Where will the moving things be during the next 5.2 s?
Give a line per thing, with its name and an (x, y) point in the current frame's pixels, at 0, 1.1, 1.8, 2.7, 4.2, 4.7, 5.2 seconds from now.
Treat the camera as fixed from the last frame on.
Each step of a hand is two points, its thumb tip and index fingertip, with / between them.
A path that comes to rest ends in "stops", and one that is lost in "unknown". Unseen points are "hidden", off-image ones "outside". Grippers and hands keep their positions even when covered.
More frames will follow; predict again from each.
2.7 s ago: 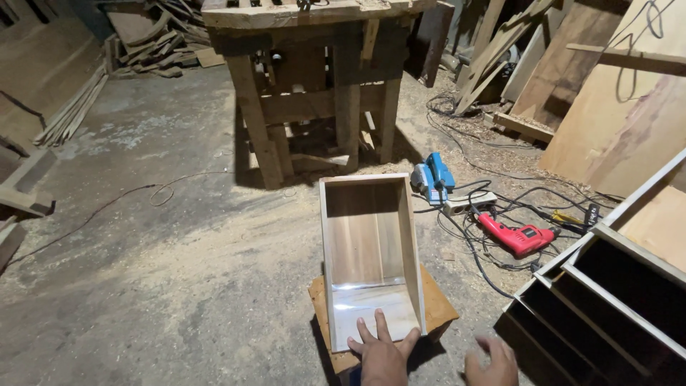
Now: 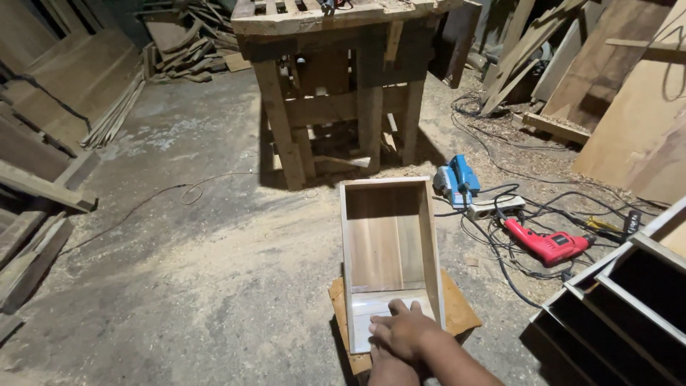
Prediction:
right hand: (375, 328)/(374, 322) (405, 334)/(407, 321) (406, 338)/(399, 332) (414, 344)/(403, 337) (446, 350)/(433, 340) (432, 351)/(439, 343) (430, 341)/(429, 327)

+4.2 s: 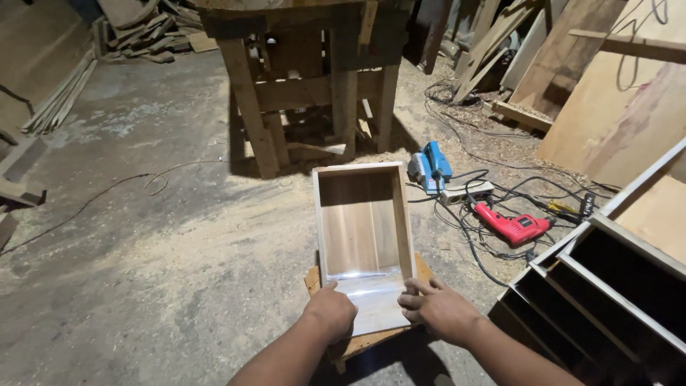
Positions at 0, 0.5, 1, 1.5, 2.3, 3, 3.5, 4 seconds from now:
left hand: (344, 316)/(338, 321) (337, 328)/(328, 329) (354, 331)/(359, 305) (356, 342)/(363, 316) (362, 329)/(356, 318) (340, 322)/(331, 324) (334, 336)/(327, 329) (342, 328)/(335, 326)
right hand: (420, 327)/(408, 319) (407, 329)/(414, 321) (405, 320)/(404, 307) (402, 318)/(400, 294) (403, 318)/(398, 285) stops

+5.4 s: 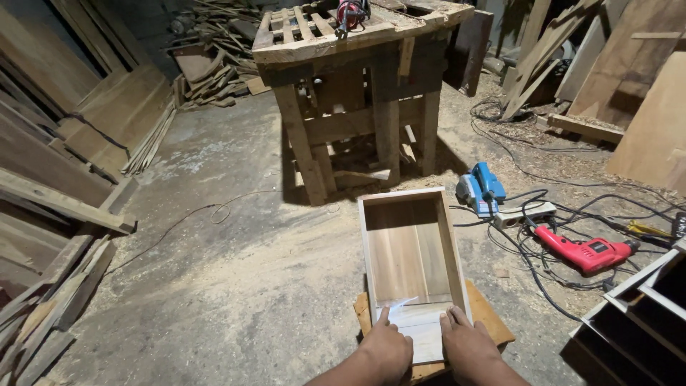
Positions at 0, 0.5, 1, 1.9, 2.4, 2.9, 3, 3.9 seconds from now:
left hand: (405, 369)/(391, 354) (406, 364)/(396, 352) (409, 365)/(408, 340) (411, 369)/(397, 357) (412, 371)/(397, 364) (392, 311)/(381, 304) (391, 312)/(378, 299) (401, 319)/(390, 309)
right hand: (453, 349)/(447, 316) (448, 345)/(447, 315) (448, 344)/(446, 318) (442, 369)/(443, 323) (421, 365)/(408, 334) (422, 363)/(408, 337) (423, 362)/(407, 336) (424, 369)/(409, 340)

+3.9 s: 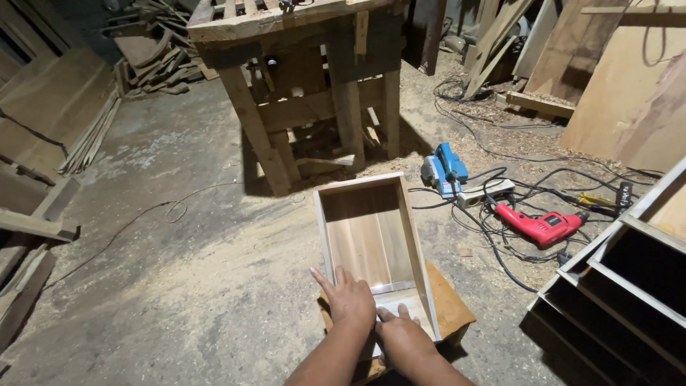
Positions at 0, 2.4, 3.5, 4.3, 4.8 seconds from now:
left hand: (365, 310)/(353, 301) (400, 299)/(397, 288) (373, 306)/(371, 286) (380, 311)/(380, 290) (391, 313)/(391, 286)
right hand: (390, 359)/(374, 331) (375, 335)/(378, 315) (375, 343)/(375, 329) (382, 339)/(384, 334) (386, 340)/(386, 330)

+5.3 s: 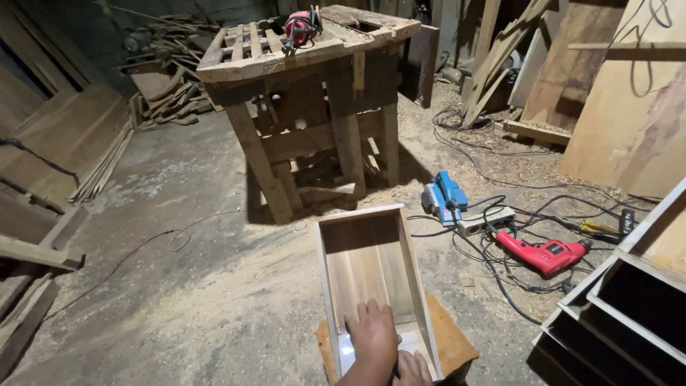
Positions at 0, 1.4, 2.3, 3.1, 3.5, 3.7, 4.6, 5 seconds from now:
left hand: (393, 337)/(384, 318) (365, 365)/(359, 358) outside outside outside outside outside/(352, 381) outside/(349, 384)
right hand: (385, 368)/(393, 351) outside/(380, 377) outside (376, 380)/(386, 376) (375, 376)/(384, 374) (374, 376)/(383, 376) stops

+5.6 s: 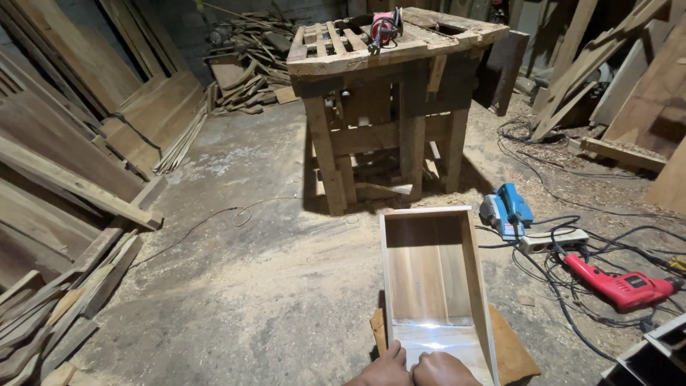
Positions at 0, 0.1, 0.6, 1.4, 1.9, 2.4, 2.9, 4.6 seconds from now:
left hand: (405, 384)/(396, 374) outside/(401, 372) (414, 363)/(400, 353) (410, 377)/(406, 365) (415, 372)/(408, 362) (405, 380)/(395, 377) (402, 378)/(397, 375) (391, 385)/(390, 385)
right hand: (423, 381)/(424, 379) (426, 382)/(424, 379) (423, 376)/(426, 374) (424, 374)/(427, 374) (424, 375)/(426, 372) (426, 374)/(423, 366) (426, 385)/(435, 382) outside

